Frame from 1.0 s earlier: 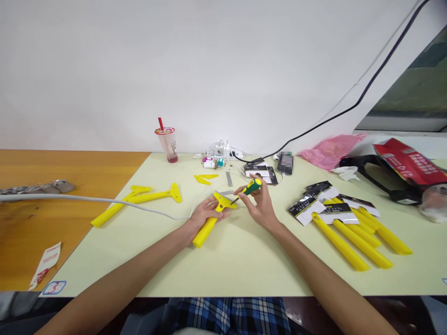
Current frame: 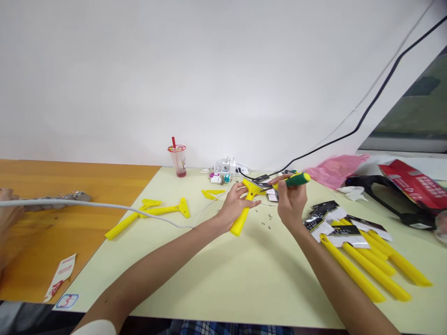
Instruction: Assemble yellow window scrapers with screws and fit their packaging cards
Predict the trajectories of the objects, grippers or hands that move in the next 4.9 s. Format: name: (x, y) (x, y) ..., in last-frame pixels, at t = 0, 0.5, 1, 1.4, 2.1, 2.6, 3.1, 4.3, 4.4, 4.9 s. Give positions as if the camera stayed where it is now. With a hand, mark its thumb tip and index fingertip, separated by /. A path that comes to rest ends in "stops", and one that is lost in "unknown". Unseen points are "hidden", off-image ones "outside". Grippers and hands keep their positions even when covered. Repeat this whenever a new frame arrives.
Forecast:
yellow window scraper: (244, 208) (253, 167) (253, 160) (252, 151) (240, 159) (245, 164) (248, 167) stops
green and yellow screwdriver: (292, 181) (288, 177) (284, 185) (283, 187) (292, 184) (273, 190) (279, 190) (272, 193) (273, 191) (269, 194)
left hand: (258, 203)/(248, 187) (264, 165)/(255, 142) (270, 159)/(258, 127) (258, 166)/(273, 142) (251, 149)/(246, 129) (258, 155)/(252, 138) (262, 159)/(259, 140) (268, 161)/(263, 141) stops
right hand: (280, 180)/(281, 180) (278, 178)/(286, 180) (272, 188)/(283, 184) (272, 189)/(281, 187) (284, 183)/(288, 186) (264, 194)/(270, 187) (269, 194)/(279, 189) (274, 195)/(266, 186) (274, 193)/(267, 183) (275, 196)/(264, 189)

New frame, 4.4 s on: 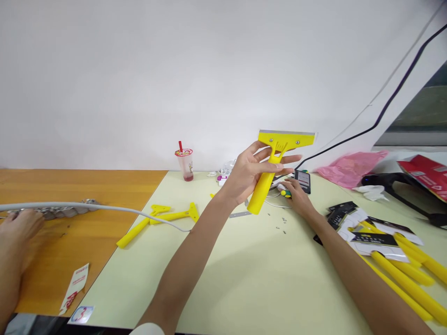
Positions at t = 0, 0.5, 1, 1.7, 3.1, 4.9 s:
yellow window scraper: (270, 171) (271, 170) (258, 163) (250, 169) (244, 171) (261, 169)
green and yellow screwdriver: (285, 193) (281, 196) (344, 184) hidden (285, 204) (281, 205)
black and white packaging card: hidden hidden (335, 145) hidden (268, 198) (262, 203)
left hand: (293, 166)/(281, 144) (297, 167)/(283, 144) (277, 154)/(262, 138) (247, 145)/(250, 134) (235, 154)/(232, 152) (265, 154)/(249, 141)
right hand: (286, 195)/(278, 184) (288, 199)/(275, 190) (332, 164)/(342, 151) unknown

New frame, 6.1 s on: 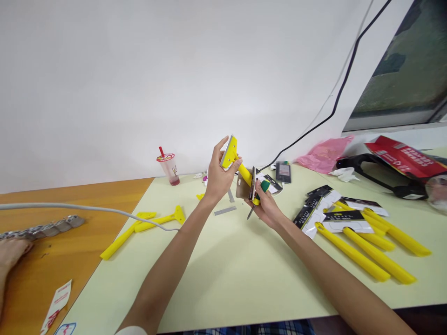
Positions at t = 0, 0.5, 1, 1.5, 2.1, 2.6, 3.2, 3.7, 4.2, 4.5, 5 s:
yellow window scraper: (241, 168) (245, 185) (259, 178) (256, 178) (246, 186) (244, 193) (249, 194) (250, 195) (248, 186) stops
green and yellow screwdriver: (259, 195) (261, 212) (265, 206) (263, 207) (260, 210) (260, 215) stops
black and white packaging card: (247, 185) (242, 196) (257, 187) (255, 185) (240, 161) (238, 166) (244, 168) (248, 167) (243, 157) (246, 158) (241, 160)
left hand: (244, 158)/(229, 137) (252, 173)/(246, 152) (252, 181)/(247, 169) (248, 182)/(246, 178) (231, 157)/(227, 156) (225, 162)/(226, 160) (232, 159)/(235, 158) (245, 168)/(238, 151) (238, 157)/(230, 145) (239, 157)/(232, 144) (232, 155)/(230, 147)
right hand: (256, 180)/(253, 187) (250, 200)/(252, 209) (254, 194)/(252, 199) (251, 195)/(250, 198) (247, 201)/(239, 197) (248, 206)/(243, 213) (250, 202)/(238, 203) (251, 203)/(240, 205) (254, 199)/(242, 207) (254, 199)/(243, 206) (253, 197)/(241, 203)

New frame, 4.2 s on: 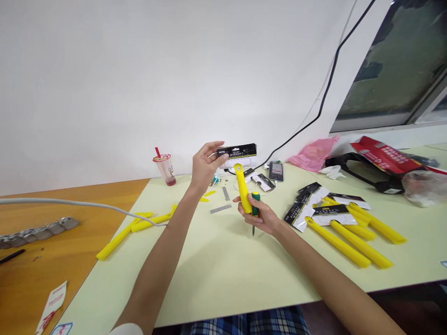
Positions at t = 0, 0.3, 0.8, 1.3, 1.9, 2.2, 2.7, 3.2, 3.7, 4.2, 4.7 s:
yellow window scraper: (242, 182) (242, 182) (240, 184) (234, 186) (238, 183) (233, 189) (239, 181) (240, 180) (234, 192) (240, 189) (240, 184)
green and yellow screwdriver: (255, 208) (255, 208) (255, 208) (255, 208) (256, 207) (257, 206) (265, 199) (262, 199) (257, 207) stops
black and white packaging card: (237, 155) (239, 156) (235, 158) (222, 177) (230, 164) (219, 182) (227, 180) (231, 165) (223, 170) (239, 173) (253, 187)
left hand: (232, 155)/(224, 144) (232, 154)/(226, 143) (226, 153)/(224, 146) (216, 145)/(223, 147) (217, 154)/(220, 158) (220, 151)/(223, 155) (222, 154)/(232, 162) (211, 169)/(219, 173) (207, 170)/(211, 163) (224, 165)/(238, 161) (249, 202)/(240, 190)
right hand: (247, 194)/(237, 203) (247, 195)/(237, 202) (247, 193)/(235, 199) (243, 199)/(240, 203) (245, 197)/(237, 197) (243, 201)/(241, 198) (248, 195)/(245, 182) (246, 194)/(245, 176) (241, 197)/(235, 202) (235, 211)/(236, 204) (236, 206)/(240, 201)

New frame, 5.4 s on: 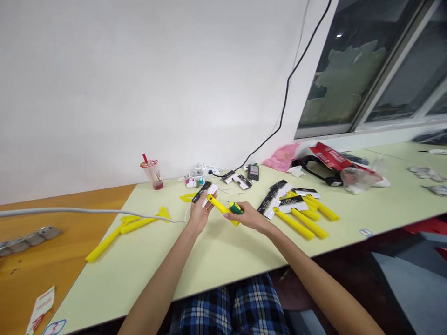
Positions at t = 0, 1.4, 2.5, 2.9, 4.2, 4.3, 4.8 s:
yellow window scraper: (220, 206) (282, 228) stops
green and yellow screwdriver: (236, 209) (236, 194) (221, 197) (218, 200) (210, 205) stops
black and white packaging card: (205, 194) (262, 210) stops
yellow scraper handle: (146, 221) (147, 224) (190, 219) (191, 220) (166, 196) (177, 198) (189, 208)
left hand: (208, 191)/(208, 189) (176, 218)/(173, 211) (197, 200)/(193, 204) (195, 200)/(194, 202) (155, 191)/(167, 180) (164, 191)/(175, 181) (185, 196)/(191, 193)
right hand: (222, 217)/(234, 218) (227, 185)/(227, 191) (217, 201)/(217, 198) (213, 204)/(212, 202) unknown

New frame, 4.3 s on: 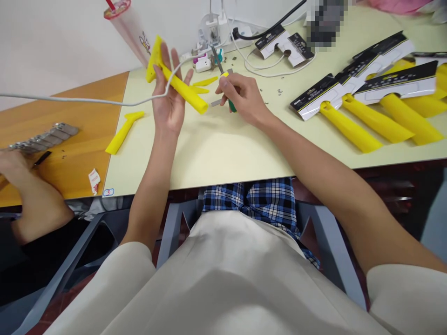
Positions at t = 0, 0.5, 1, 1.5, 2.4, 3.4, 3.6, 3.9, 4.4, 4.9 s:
green and yellow screwdriver: (227, 87) (223, 86) (226, 104) (260, 67) hidden hidden hidden hidden hidden hidden
yellow scraper handle: (177, 84) (198, 100) (218, 109) (266, 65) (263, 75) (259, 79) (258, 80) (257, 80) (259, 80) (271, 73)
grey metal blade strip: (217, 102) (217, 102) (217, 102) (217, 102) (210, 96) (207, 101) (204, 100) (201, 102) (199, 102) (185, 79)
small yellow clamp plate: (199, 90) (199, 90) (199, 90) (199, 90) (199, 90) (202, 102) (200, 102) (198, 104) (197, 104) (182, 80)
left hand: (150, 64)/(161, 36) (186, 73)/(196, 69) (210, 83)/(215, 85) (217, 104)/(211, 92) (207, 103)/(206, 105) (205, 105)/(197, 101) (204, 106)/(197, 102) (203, 107)/(197, 107) (199, 109)/(197, 108) (187, 85)/(186, 85)
right hand: (220, 77)/(220, 98) (204, 94)/(217, 102) (207, 90)/(221, 99) (272, 21)/(264, 48) (260, 36)/(263, 57) (251, 44)/(257, 64) (249, 46)/(256, 66) (248, 50)/(256, 67) (251, 48)/(258, 66) (271, 27)/(269, 53)

